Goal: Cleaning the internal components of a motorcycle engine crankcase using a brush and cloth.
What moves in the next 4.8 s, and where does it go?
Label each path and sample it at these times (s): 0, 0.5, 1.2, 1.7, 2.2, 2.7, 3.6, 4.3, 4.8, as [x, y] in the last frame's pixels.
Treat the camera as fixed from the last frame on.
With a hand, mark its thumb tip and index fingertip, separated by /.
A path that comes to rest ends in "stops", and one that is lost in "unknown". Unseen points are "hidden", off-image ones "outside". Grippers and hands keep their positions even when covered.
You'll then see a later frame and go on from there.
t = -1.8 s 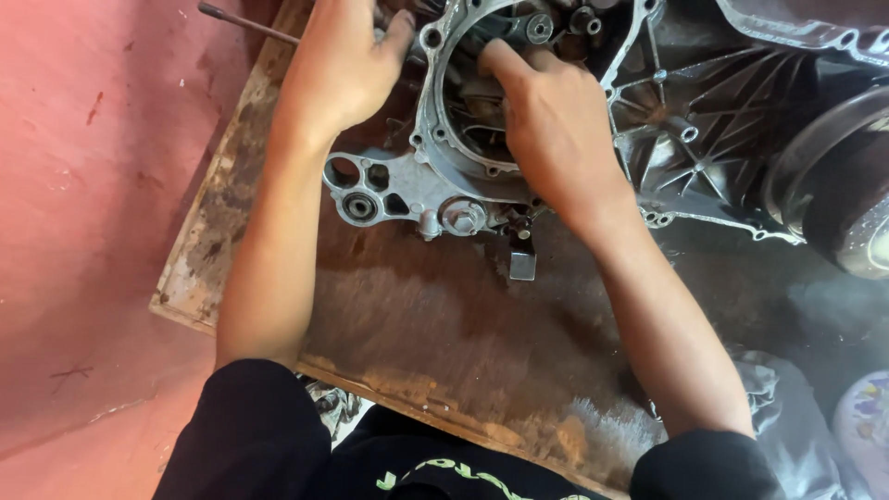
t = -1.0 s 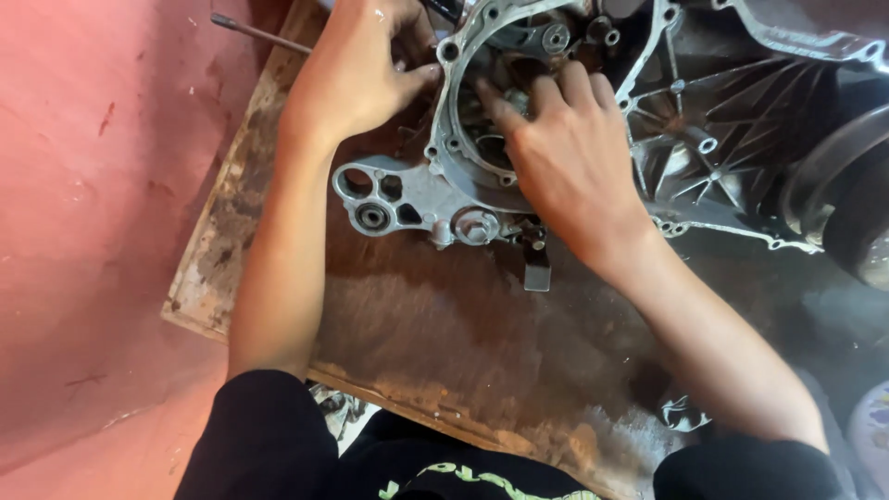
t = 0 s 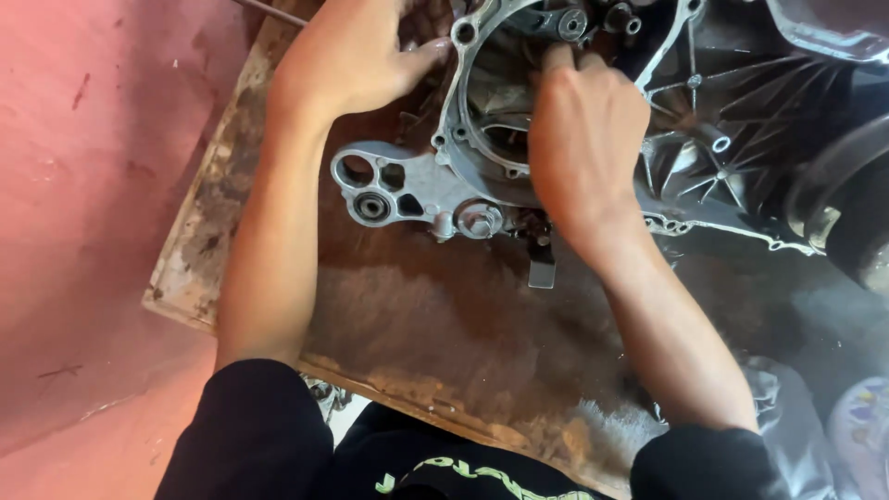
right hand: [555, 88]/[552, 80] [545, 86]/[557, 86] [556, 91]/[556, 92] [549, 85]/[549, 90] [560, 92]/[551, 94] [561, 106]/[551, 98] [540, 111]/[555, 88] [514, 127]/[509, 98] [532, 122]/[520, 95]

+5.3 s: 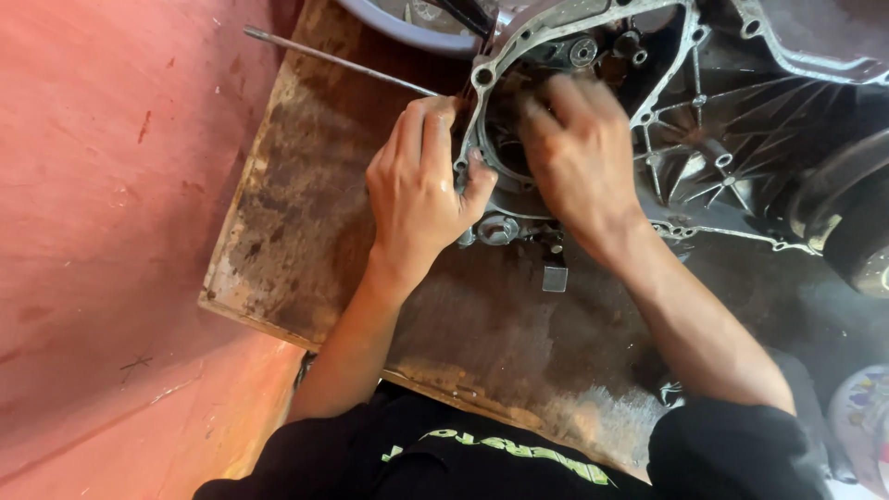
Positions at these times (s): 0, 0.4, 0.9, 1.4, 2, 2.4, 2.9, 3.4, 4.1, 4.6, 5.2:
right hand: [528, 126]/[527, 109] [531, 120]/[528, 99] [543, 125]/[525, 94] [526, 129]/[514, 99] [544, 125]/[537, 101] [541, 131]/[531, 99] [533, 130]/[515, 101] [537, 124]/[513, 89] [529, 128]/[505, 88] [543, 126]/[514, 76] [549, 132]/[519, 85]

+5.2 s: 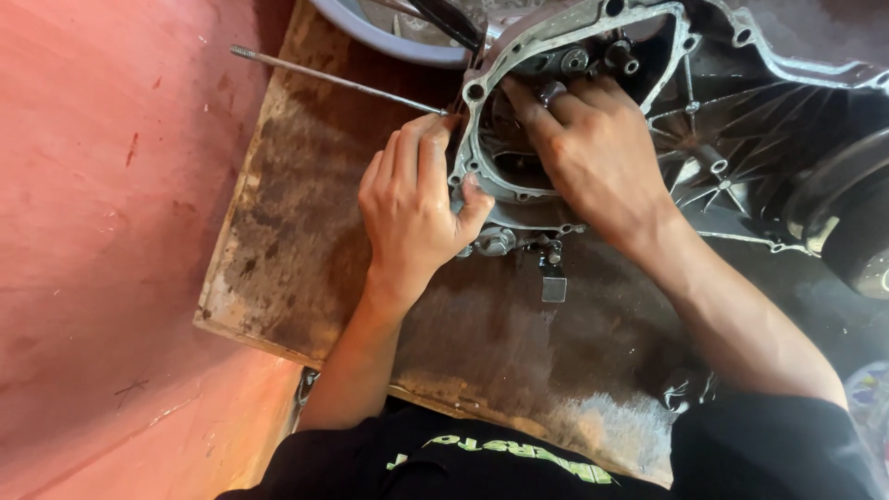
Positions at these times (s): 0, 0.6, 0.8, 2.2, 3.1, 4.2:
small dirty grey-brown cloth: [545, 92] [530, 118] [533, 120] [577, 76] [561, 107] [576, 112]
left hand: [474, 173]/[446, 128] [473, 176]/[446, 128] [474, 178]/[447, 128] [542, 117]/[558, 98] [577, 201]/[554, 131] [571, 134]/[544, 140]
right hand: [541, 138]/[509, 92] [544, 142]/[511, 99] [547, 140]/[520, 102] [674, 345]/[698, 326] [666, 340]/[686, 322] [570, 376]/[574, 355]

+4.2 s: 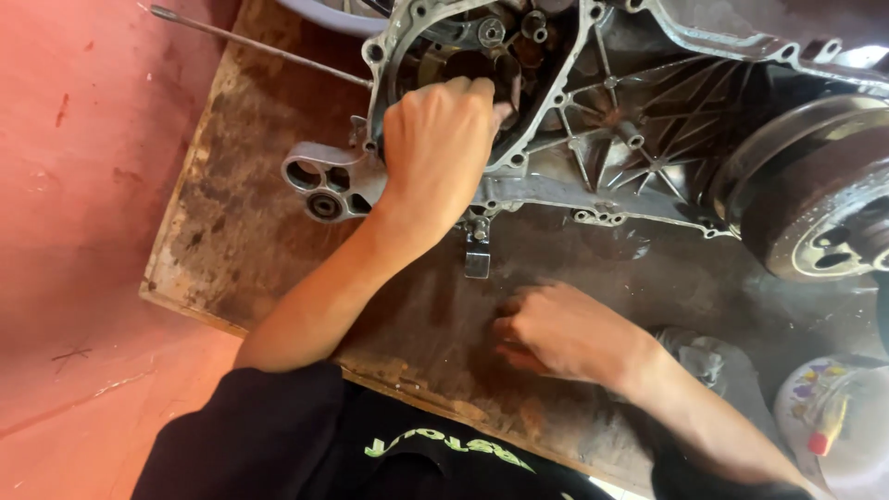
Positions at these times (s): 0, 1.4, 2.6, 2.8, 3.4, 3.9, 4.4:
small dirty grey-brown cloth: [506, 83] [493, 80] [482, 90] [487, 85] [503, 70] [507, 86] [461, 138]
left hand: [501, 106]/[476, 112] [477, 83]/[475, 86] [475, 80]/[468, 79] [474, 77]/[466, 81] [498, 65]/[472, 90] [487, 145]/[510, 102] [504, 234]/[485, 157]
right hand: [508, 354]/[514, 335] [513, 156]/[513, 123] [514, 153]/[537, 107] [511, 158]/[537, 110] [511, 169]/[540, 120] [519, 163]/[541, 126] [622, 149]/[636, 121]

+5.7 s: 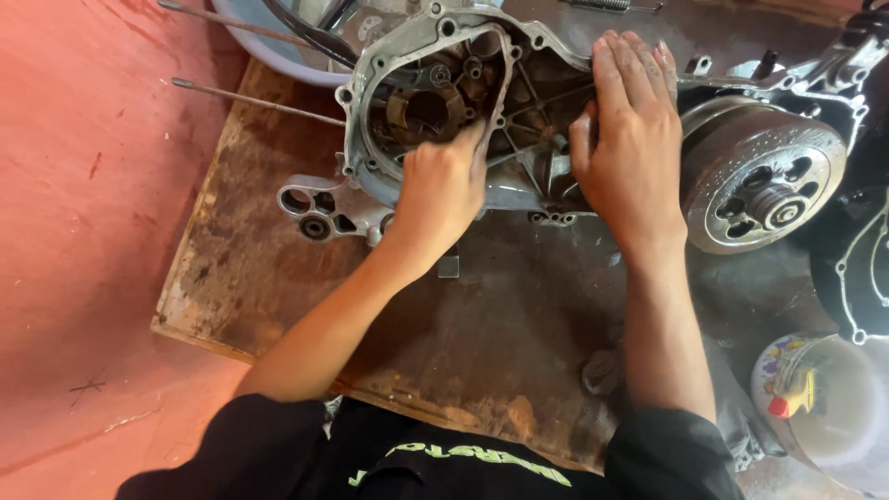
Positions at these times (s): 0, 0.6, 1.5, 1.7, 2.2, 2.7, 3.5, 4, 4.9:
small dirty grey-brown cloth: [472, 135] [463, 147] hidden hidden [450, 109] [440, 118] [429, 90] [446, 102] [433, 104]
left hand: [477, 154]/[480, 119] [463, 161]/[478, 133] [439, 174]/[410, 185] [467, 198]/[413, 205] [420, 129]/[434, 110] [423, 135]/[435, 126] [422, 105]/[422, 92] [446, 116]/[452, 98] [424, 128]/[436, 107]
right hand: [593, 113]/[604, 50] [580, 117]/[584, 52] [555, 120]/[556, 70] [559, 118]/[555, 68] [558, 120]/[559, 71] [554, 123]/[559, 69] [561, 125]/[561, 74] stops

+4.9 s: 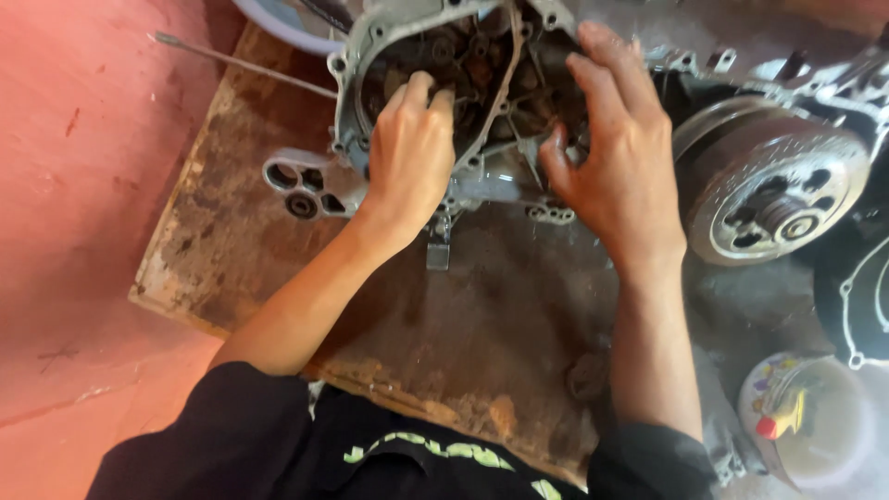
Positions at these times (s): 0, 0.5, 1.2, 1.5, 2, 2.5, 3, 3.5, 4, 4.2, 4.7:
small dirty grey-brown cloth: [436, 92] [467, 79] [466, 78] [478, 94] [483, 82] [466, 102] [495, 89] [494, 70] [499, 90] [502, 95] [444, 104]
left hand: [425, 117]/[439, 95] [464, 108]/[473, 87] [452, 118]/[463, 102] [463, 120]/[471, 103] [469, 117]/[486, 88] [461, 142]/[482, 105] [506, 159]/[496, 88] [483, 139]/[502, 74] [478, 141]/[494, 96] [479, 147]/[495, 100] [421, 143]/[438, 106]
right hand: [566, 126]/[575, 63] [566, 129]/[577, 57] [567, 130]/[578, 61] [569, 129]/[580, 61] [568, 132]/[579, 64] [563, 136]/[572, 71] [562, 136]/[570, 86] [563, 135]/[569, 75] [562, 132]/[567, 74] [564, 131]/[570, 78] [560, 136]/[563, 83]

